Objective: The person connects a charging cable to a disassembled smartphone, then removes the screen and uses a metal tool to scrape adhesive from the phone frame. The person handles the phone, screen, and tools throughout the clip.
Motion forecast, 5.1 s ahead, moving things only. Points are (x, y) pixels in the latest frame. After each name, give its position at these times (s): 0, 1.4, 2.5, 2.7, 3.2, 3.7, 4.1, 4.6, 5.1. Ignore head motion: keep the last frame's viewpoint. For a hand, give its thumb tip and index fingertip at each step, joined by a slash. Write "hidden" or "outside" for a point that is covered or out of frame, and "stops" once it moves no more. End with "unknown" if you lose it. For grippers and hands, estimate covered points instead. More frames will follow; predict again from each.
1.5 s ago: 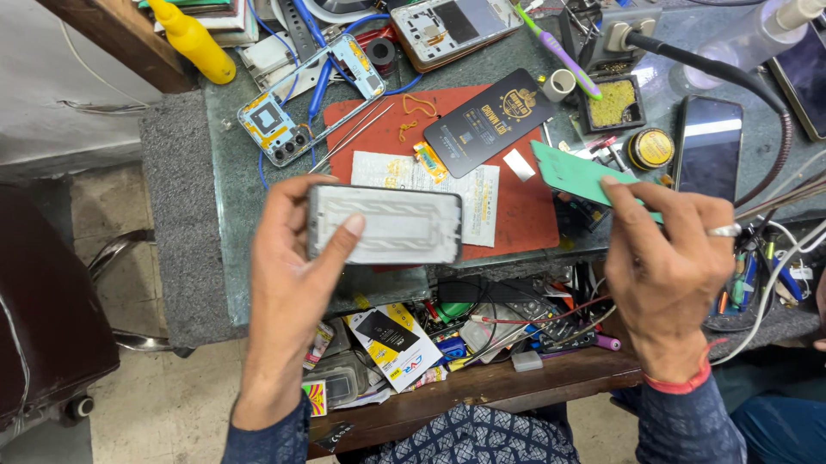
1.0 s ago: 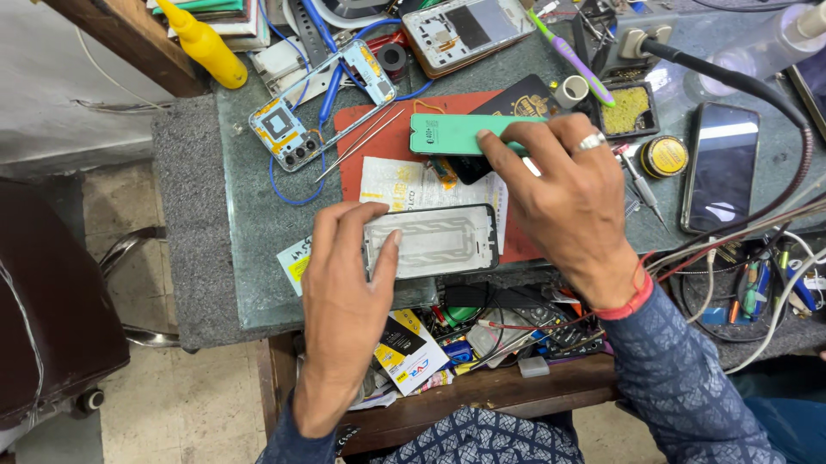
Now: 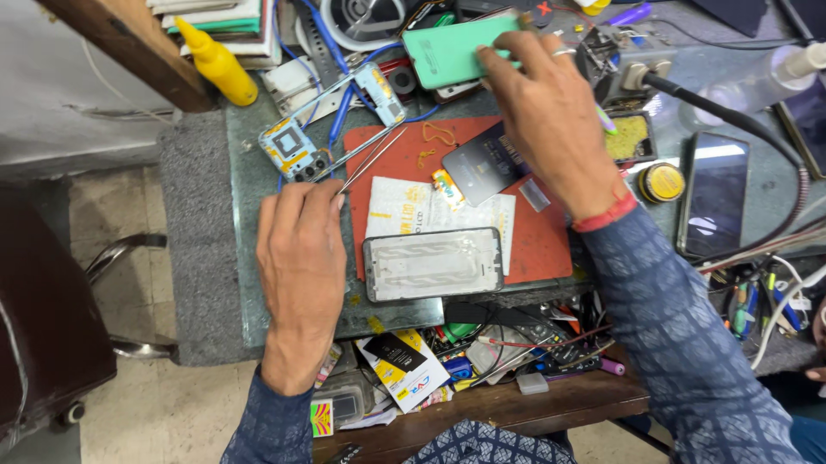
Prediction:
black phone frame with silver inner plate: (432, 264) (445, 255) (451, 257) (452, 256) (448, 257) stops
phone screen with green backing: (465, 49) (513, 68) stops
metal tweezers: (366, 164) (549, 292) (547, 311) (544, 302) (532, 255) (524, 254) (512, 261) (505, 262) (501, 261)
left hand: (337, 200)/(337, 183) (467, 296)/(440, 216) (482, 288)/(449, 217) (483, 287)/(452, 216) (484, 287)/(454, 215) (482, 287)/(453, 214) stops
right hand: (496, 79)/(483, 52) (526, 279)/(539, 270) (528, 288)/(542, 286) (524, 279)/(536, 276) (512, 238)/(522, 237) (501, 237)/(509, 238) (487, 243)/(495, 239) (481, 244)/(490, 237) (480, 244)/(488, 242)

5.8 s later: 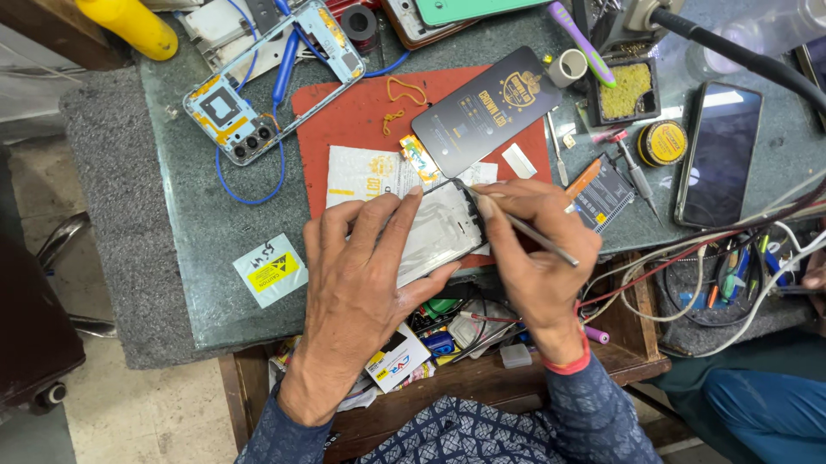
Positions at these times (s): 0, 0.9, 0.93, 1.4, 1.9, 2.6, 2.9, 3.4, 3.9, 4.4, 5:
black phone frame with silver inner plate: (412, 241) (414, 241) (413, 242) (413, 241) (414, 243) (416, 242) (415, 243) (416, 244) (415, 243) (403, 243) (382, 218)
metal tweezers: (516, 223) (469, 256) (473, 253) (471, 253) (509, 249) (518, 240) (509, 240) (485, 248) (496, 249) (525, 250) (523, 268)
left hand: (450, 273)/(415, 192) (450, 275)/(416, 193) (451, 275)/(416, 192) (448, 274)/(417, 191) (456, 277)/(420, 195) (457, 278)/(421, 195) (457, 275)/(421, 195) (454, 278)/(420, 196) (454, 275)/(420, 194) (437, 291)/(422, 202) (413, 238)/(416, 183)
right hand: (485, 203)/(491, 198) (450, 233)/(460, 229) (456, 229)/(465, 227) (450, 231)/(457, 226) (484, 218)/(494, 218) (487, 215)/(493, 212) (478, 215)/(486, 210) (454, 225)/(462, 221) (463, 219)/(471, 220) (486, 224)/(493, 217) (483, 239)/(479, 223)

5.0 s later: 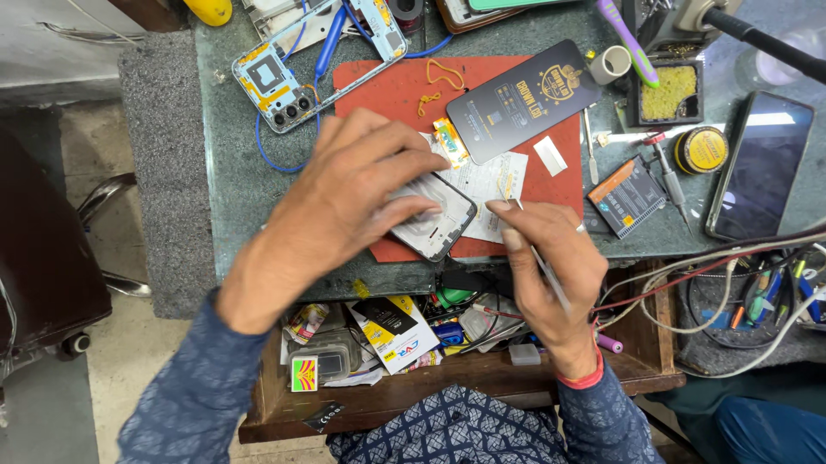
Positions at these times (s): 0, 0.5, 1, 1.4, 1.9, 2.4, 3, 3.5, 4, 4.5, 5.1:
metal tweezers: (542, 258) (498, 251) (515, 259) (531, 252) (527, 240) (518, 242) (507, 233) (519, 242) (505, 232) (500, 232) (522, 256)
left hand: (435, 216)/(443, 161) (430, 187)/(437, 175) (338, 187)/(338, 187) (297, 247)/(231, 204) (465, 266)/(392, 169) (473, 273)/(398, 170) (465, 259)/(400, 172) stops
right hand: (504, 226)/(502, 208) (458, 242)/(468, 206) (493, 225)/(491, 201) (499, 234)/(498, 218) (504, 229)/(502, 217) (494, 226)/(488, 210) (482, 221)/(480, 208) (496, 227)/(495, 215) (487, 220)/(490, 210) (480, 219)/(482, 210) (499, 231)/(501, 219)

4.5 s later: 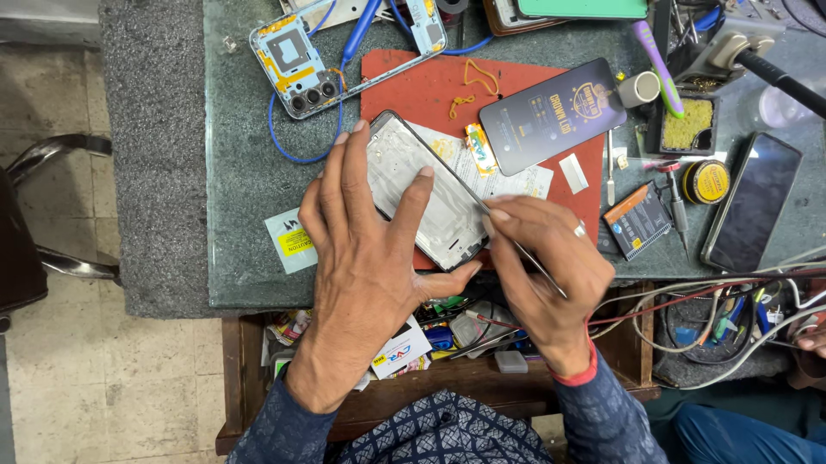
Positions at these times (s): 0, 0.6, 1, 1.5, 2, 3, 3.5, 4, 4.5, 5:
metal tweezers: (518, 245) (539, 272) (536, 273) (513, 258) (502, 240) (507, 240) (517, 268) (522, 278) (505, 251) (502, 244)
right hand: (496, 229)/(504, 221) (516, 244)/(522, 233) (512, 242)/(522, 238) (493, 237)/(507, 235) (484, 225)/(498, 219) (484, 221)/(490, 212) (492, 235)/(501, 230) (504, 251)/(506, 242) (485, 230)/(487, 214) (482, 227)/(484, 210)

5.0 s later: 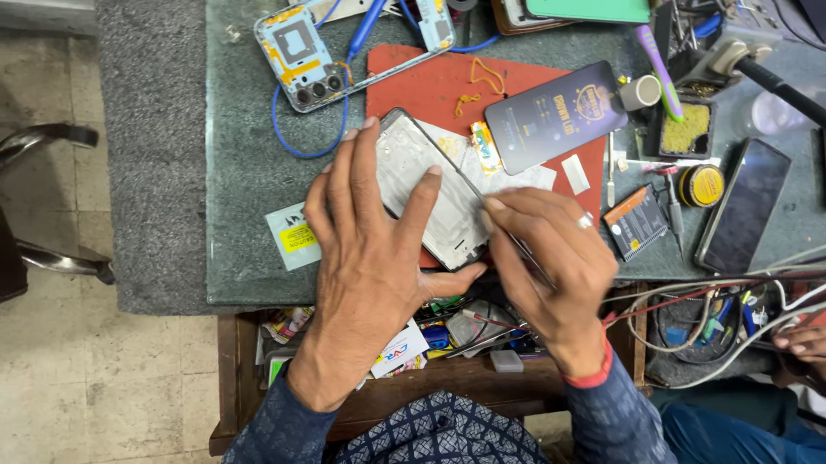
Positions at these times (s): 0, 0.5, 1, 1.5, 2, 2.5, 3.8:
metal tweezers: (510, 237) (508, 240) (480, 217) (473, 202) (474, 206) (494, 225) (482, 213)
right hand: (489, 219)/(493, 202) (488, 219)/(493, 206) (465, 203)/(469, 191) (464, 195)/(464, 179) (466, 204)/(470, 187) (480, 212)/(482, 197) (469, 196)/(468, 179)

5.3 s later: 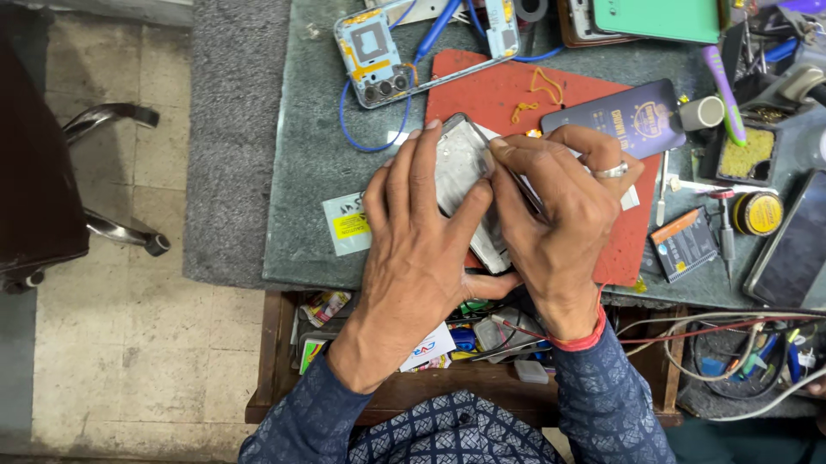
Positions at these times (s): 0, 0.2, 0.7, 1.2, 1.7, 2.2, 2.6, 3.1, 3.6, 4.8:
metal tweezers: (514, 177) (521, 192) (539, 216) (540, 223) (538, 215) (519, 196) (521, 198) (520, 162) (503, 168) (531, 160)
right hand: (498, 168)/(501, 159) (506, 186)/(513, 171) (517, 197)/(523, 184) (522, 206)/(527, 196) (516, 195)/(523, 186) (503, 184)/(510, 174) (505, 183)/(512, 175) (493, 156)/(495, 136) (486, 170)/(483, 147) (497, 147)/(498, 141)

